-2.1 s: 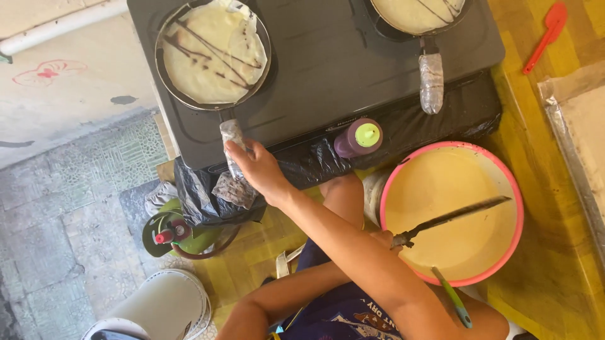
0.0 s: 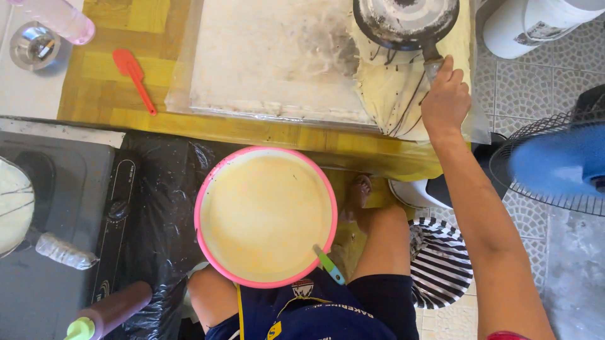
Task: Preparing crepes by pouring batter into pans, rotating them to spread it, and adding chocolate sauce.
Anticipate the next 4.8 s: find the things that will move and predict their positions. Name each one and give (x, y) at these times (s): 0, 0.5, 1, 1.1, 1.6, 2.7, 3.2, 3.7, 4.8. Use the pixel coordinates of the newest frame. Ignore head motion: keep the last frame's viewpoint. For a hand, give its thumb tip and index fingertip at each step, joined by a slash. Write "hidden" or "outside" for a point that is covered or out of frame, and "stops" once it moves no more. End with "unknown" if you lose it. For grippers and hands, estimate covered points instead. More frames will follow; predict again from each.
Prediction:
black crepe pan with wrapped handle: (406, 14) (164, 175) outside outside (218, 277) outside (78, 318) (136, 258) (436, 290)
chocolate sauce squeeze bottle with green cap: (112, 311) (112, 311) (112, 299) (109, 300) (274, 314) (143, 298) (121, 314) (101, 328) (101, 328)
red spatula: (134, 78) (134, 78) (134, 78) (134, 78) (134, 78) (134, 78) (134, 78) (138, 95) (476, 305)
right hand: (443, 89)/(451, 56) (271, 244)/(255, 268) (126, 330)/(121, 278) (106, 315)/(109, 277) outside/(265, 283) (151, 325)/(150, 311) (170, 167)/(179, 164) (172, 116)/(157, 109) (472, 323)/(476, 316)

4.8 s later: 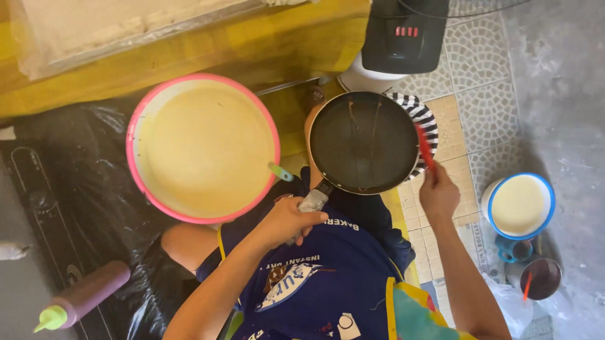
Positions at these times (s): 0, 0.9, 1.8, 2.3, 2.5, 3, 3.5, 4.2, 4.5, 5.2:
black crepe pan with wrapped handle: (364, 143) (114, 211) (144, 210) (154, 194) (133, 191) (151, 179) (162, 175) (184, 166) (202, 158) (166, 169)
red spatula: (426, 151) (5, 57) hidden hidden hidden hidden hidden hidden hidden hidden
ladle with green handle: (280, 172) (280, 172) (247, 113) (213, 154) (199, 152) (152, 175) (189, 161) (231, 118) (197, 133) (237, 153)
left hand: (326, 217)/(313, 221) (195, 264)/(196, 277) (200, 256)/(200, 270) (194, 231)/(199, 243) (182, 230)/(189, 241) (228, 224)/(233, 230) (199, 216)/(210, 228) (229, 238)/(227, 243) (255, 232)/(253, 236) (225, 236)/(222, 242)
right hand: (428, 169)/(431, 162) (17, 70)/outside (289, 104)/(291, 102) (280, 151)/(260, 139) (273, 150)/(248, 139) (238, 170)/(210, 165) (267, 170)/(240, 153) (306, 142)/(290, 121) (282, 150)/(249, 133) (315, 168)/(291, 156)

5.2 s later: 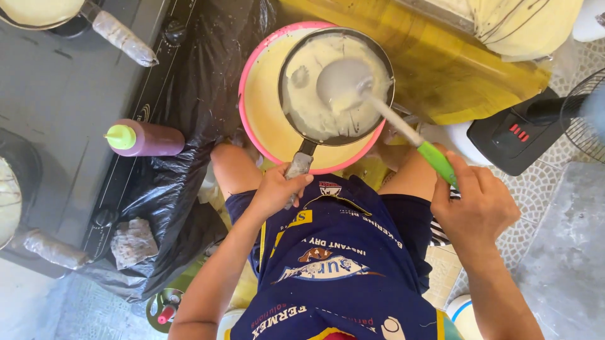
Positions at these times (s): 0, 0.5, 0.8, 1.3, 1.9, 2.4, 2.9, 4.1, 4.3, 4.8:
black crepe pan with wrapped handle: (337, 86) (306, 81) (312, 75) (306, 78) (277, 67) outside (115, 40) stops
black crepe pan with wrapped handle: (40, 9) (40, 9) (40, 9) (40, 9) outside outside outside (81, 28) outside (73, 185)
chocolate sauce squeeze bottle with green cap: (147, 139) (147, 139) (147, 139) (147, 139) (147, 139) (147, 139) (147, 139) (147, 139) (147, 139) (160, 111)
ladle with green handle: (392, 118) (371, 135) (356, 148) (351, 160) (357, 162) (363, 165) stops
left hand: (311, 176)/(302, 180) (261, 160)/(235, 160) (248, 148)/(231, 156) (243, 148)/(238, 155) (277, 158)/(283, 160) (104, 21)/(124, 40) (109, 75)/(172, 76) (256, 170)/(241, 159) (146, 238)/(150, 232) (180, 254)/(191, 269)
right hand: (457, 176)/(451, 153) (397, 165)/(401, 161) (376, 169)/(372, 165) (349, 175)/(354, 160) (80, 24)/(91, 47) (310, 12)/(279, 6) (493, 54)/(489, 58) (239, 130)/(223, 161) (189, 136)/(189, 109) (150, 124)/(167, 71)

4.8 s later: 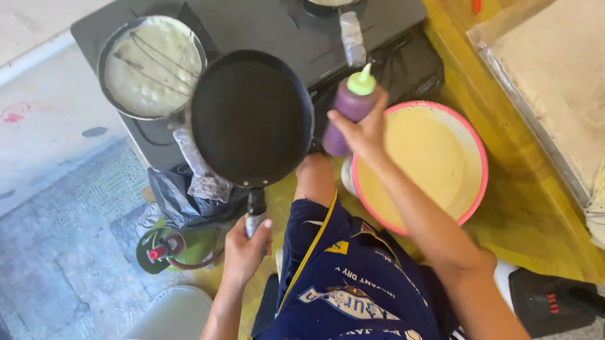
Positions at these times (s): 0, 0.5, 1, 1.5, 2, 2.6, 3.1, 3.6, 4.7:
black crepe pan with wrapped handle: (251, 118) (427, 190) (421, 159) (216, 70) (406, 146) (429, 147) (434, 146) (425, 135) (490, 190)
chocolate sauce squeeze bottle with green cap: (349, 111) (465, 203) (497, 221) (299, 111) (307, 113) stops
ladle with green handle: (428, 246) (428, 246) (428, 246) (428, 246) (435, 230) (504, 221) (498, 195) (523, 173) (521, 207)
left hand: (268, 221)/(266, 238) (369, 240)/(362, 244) (360, 225)/(352, 233) (253, 224)/(251, 216) (355, 206)/(336, 216) (364, 184)/(343, 181) (381, 178)/(368, 188) (371, 198)/(371, 208) (410, 219)/(395, 220)
right hand: (332, 114)/(369, 87) (452, 220)/(472, 186) (463, 213)/(494, 194) (281, 129)/(306, 96) (438, 242)/(440, 248) (530, 256)/(535, 256) (522, 251)/(531, 234) (551, 244)/(558, 222) (522, 260)/(538, 253)

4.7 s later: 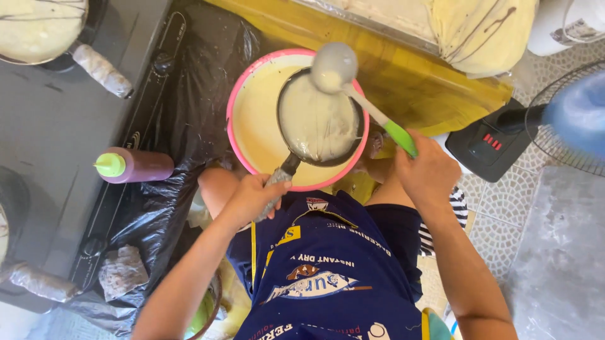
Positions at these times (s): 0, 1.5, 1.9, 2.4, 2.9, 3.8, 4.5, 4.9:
black crepe pan with wrapped handle: (4, 231) (4, 231) (4, 231) (4, 231) outside (301, 70) outside outside
black crepe pan with wrapped handle: (320, 117) (286, 123) (282, 118) (284, 124) (107, 82) outside stops
ladle with green handle: (367, 106) (343, 166) (338, 172) (353, 179) stops
left hand: (289, 185)/(282, 193) (256, 187)/(237, 198) (259, 186)/(246, 195) (298, 181)/(291, 186) (179, 196)/(189, 196) outside/(48, 242) unknown
right hand: (400, 149)/(409, 133) (359, 179)/(356, 169) (338, 183)/(345, 168) (111, 273)/(116, 237) outside (378, 160)/(343, 147) (506, 53)/(524, 13) (509, 48)/(528, 5)

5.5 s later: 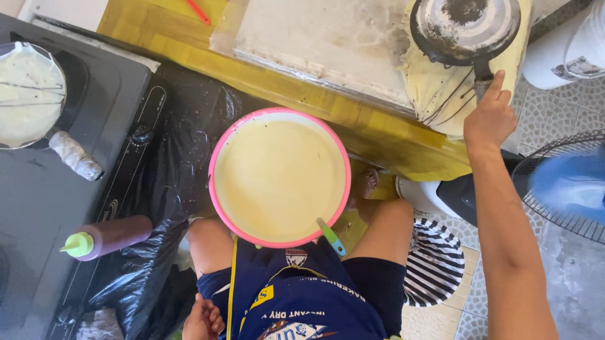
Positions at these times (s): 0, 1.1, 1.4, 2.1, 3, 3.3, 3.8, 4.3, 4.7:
black crepe pan with wrapped handle: (465, 21) (86, 197) outside (234, 215) (81, 240) outside (194, 209) (286, 199) (280, 196)
chocolate sauce squeeze bottle with green cap: (110, 236) (110, 236) (110, 236) (276, 240) (169, 192) (143, 216) (106, 249) stops
left hand: (198, 294)/(212, 309) (215, 279)/(205, 255) outside (239, 292)/(238, 305) outside outside (208, 313)/(207, 328) (258, 303)/(252, 319) (261, 289)/(260, 302)
right hand: (492, 112)/(505, 71) (223, 247)/(212, 269) (127, 253)/(129, 203) (268, 263)/(270, 215) (168, 217)/(169, 176) (107, 264)/(98, 224) (285, 206)/(291, 192) (446, 264)/(448, 263) (382, 248)/(384, 238)

